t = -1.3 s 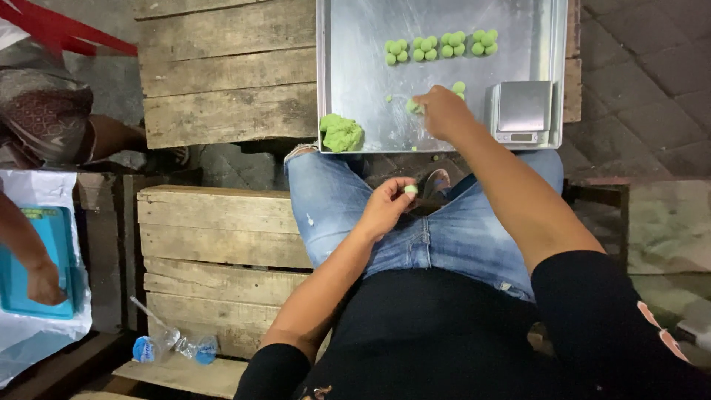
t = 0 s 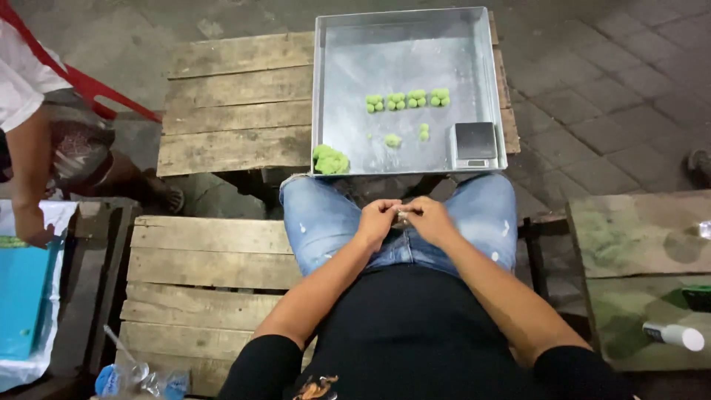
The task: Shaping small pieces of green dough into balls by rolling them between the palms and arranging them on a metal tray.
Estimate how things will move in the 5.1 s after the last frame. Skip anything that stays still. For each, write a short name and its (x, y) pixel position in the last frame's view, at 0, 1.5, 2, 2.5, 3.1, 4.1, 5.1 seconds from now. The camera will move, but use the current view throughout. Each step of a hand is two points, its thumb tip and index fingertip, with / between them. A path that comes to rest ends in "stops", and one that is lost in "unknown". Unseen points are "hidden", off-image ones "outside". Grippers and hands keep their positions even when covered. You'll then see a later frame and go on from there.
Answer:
left hand: (397, 204)/(401, 201) (365, 230)/(412, 189) (336, 254)/(364, 181) (375, 247)/(397, 176) (384, 204)/(440, 167) (374, 186)/(418, 177) (394, 193)/(428, 182)
right hand: (404, 212)/(402, 207) (397, 308)/(374, 204) (395, 321)/(398, 211) (462, 246)/(460, 202) (397, 349)/(408, 253) (377, 288)/(376, 212) (421, 223)/(417, 172)

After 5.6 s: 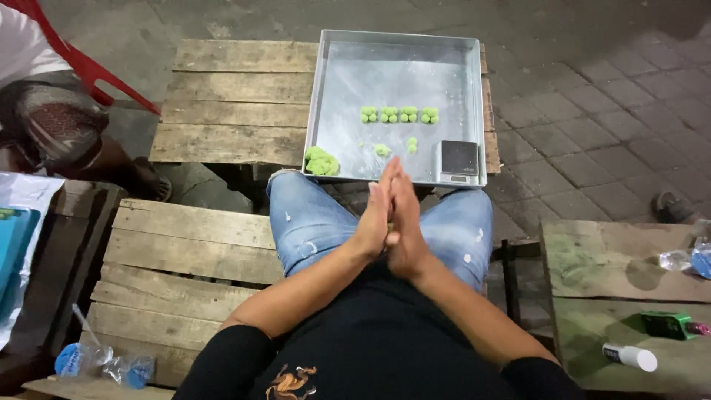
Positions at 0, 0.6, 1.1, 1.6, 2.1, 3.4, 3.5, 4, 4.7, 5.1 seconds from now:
left hand: (377, 182)/(397, 162) (392, 201)/(408, 182) (391, 202)/(409, 177) (374, 196)/(393, 163) (373, 188)/(386, 158) (391, 201)/(408, 171) (376, 198)/(395, 167) (363, 190)/(379, 153) (369, 193)/(385, 165) (373, 193)/(382, 162)
right hand: (397, 244)/(388, 175) (408, 257)/(416, 176) (420, 256)/(423, 166) (413, 260)/(416, 175) (394, 288)/(391, 194) (414, 254)/(425, 173) (406, 234)/(421, 166) (397, 254)/(398, 182) (397, 243)/(414, 172) (402, 244)/(392, 179)

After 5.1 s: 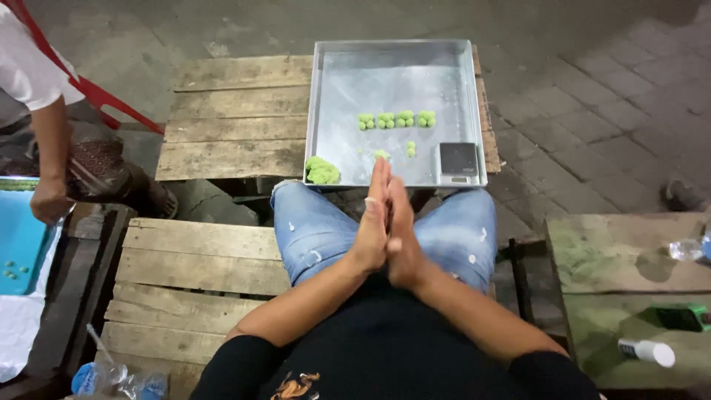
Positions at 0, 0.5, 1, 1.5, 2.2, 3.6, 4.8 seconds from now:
left hand: (371, 195)/(379, 163) (373, 197)/(380, 165) (385, 204)/(393, 173) (374, 201)/(382, 170) (381, 211)/(393, 167) (386, 209)/(392, 170) (378, 192)/(403, 177)
right hand: (401, 243)/(388, 180) (404, 268)/(399, 181) (422, 244)/(418, 161) (396, 239)/(406, 177) (406, 236)/(413, 167) (418, 255)/(414, 176) (384, 254)/(395, 175)

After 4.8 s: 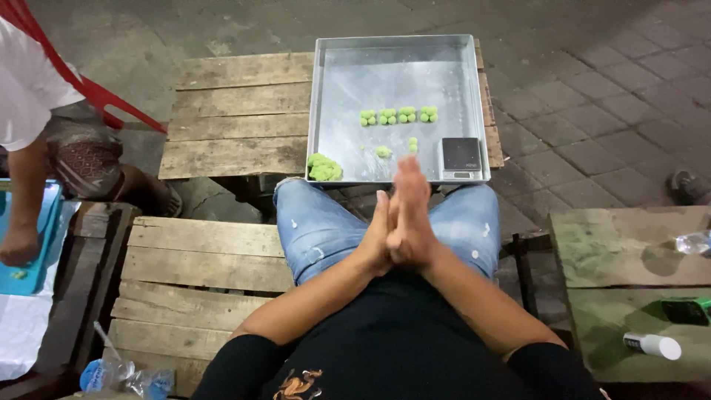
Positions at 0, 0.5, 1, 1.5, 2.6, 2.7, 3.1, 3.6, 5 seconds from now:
left hand: (379, 193)/(404, 177) (362, 175)/(400, 172) (362, 176)/(396, 169) (369, 179)/(403, 169) (371, 188)/(400, 177) (373, 191)/(402, 182) (366, 190)/(396, 175) (360, 177)/(394, 174) (384, 185)/(413, 186)
right hand: (385, 254)/(395, 176) (369, 249)/(378, 180) (366, 262)/(369, 191) (382, 232)/(382, 166) (377, 243)/(377, 175) (391, 223)/(388, 174) (385, 231)/(390, 168) (375, 256)/(364, 201) (384, 231)/(385, 168)

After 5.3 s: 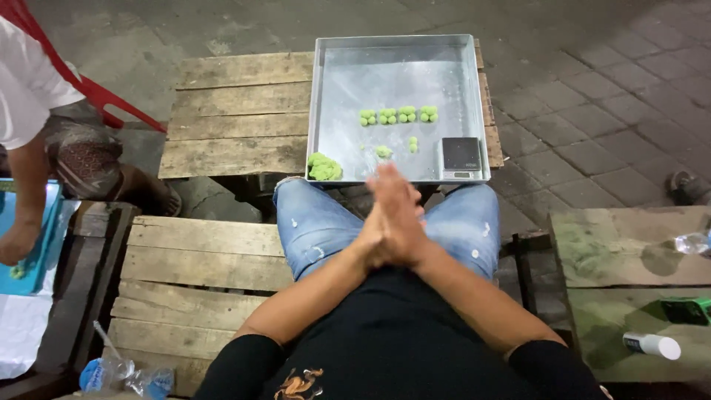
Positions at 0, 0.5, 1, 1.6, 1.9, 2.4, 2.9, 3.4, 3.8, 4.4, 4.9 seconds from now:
left hand: (374, 174)/(414, 182) (364, 179)/(404, 179) (363, 174)/(398, 173) (375, 177)/(408, 184) (373, 179)/(407, 180) (359, 177)/(400, 174) (359, 171)/(395, 169) (367, 173)/(404, 178) (363, 178)/(401, 179) (348, 171)/(386, 165) (365, 174)/(403, 178)
right hand: (370, 248)/(367, 181) (382, 227)/(382, 174) (365, 249)/(366, 185) (378, 220)/(382, 165) (377, 229)/(377, 171) (375, 224)/(382, 170) (361, 247)/(363, 185) (365, 240)/(367, 177) (365, 237)/(368, 176) (361, 244)/(366, 183) (361, 240)/(365, 176)

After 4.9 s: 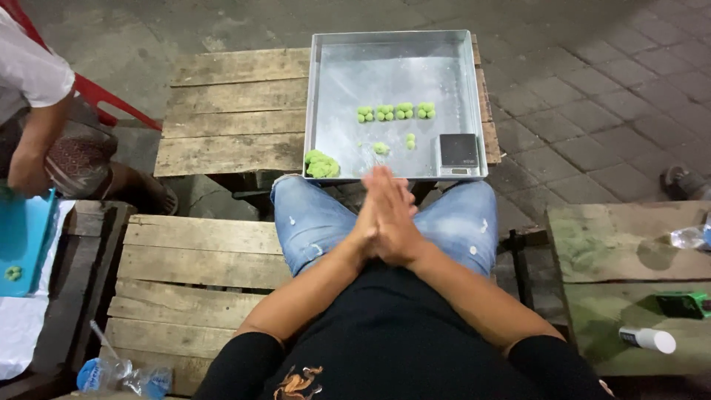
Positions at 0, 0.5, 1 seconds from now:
right hand: (364, 240)/(368, 176) (383, 220)/(382, 167) (373, 238)/(370, 192)

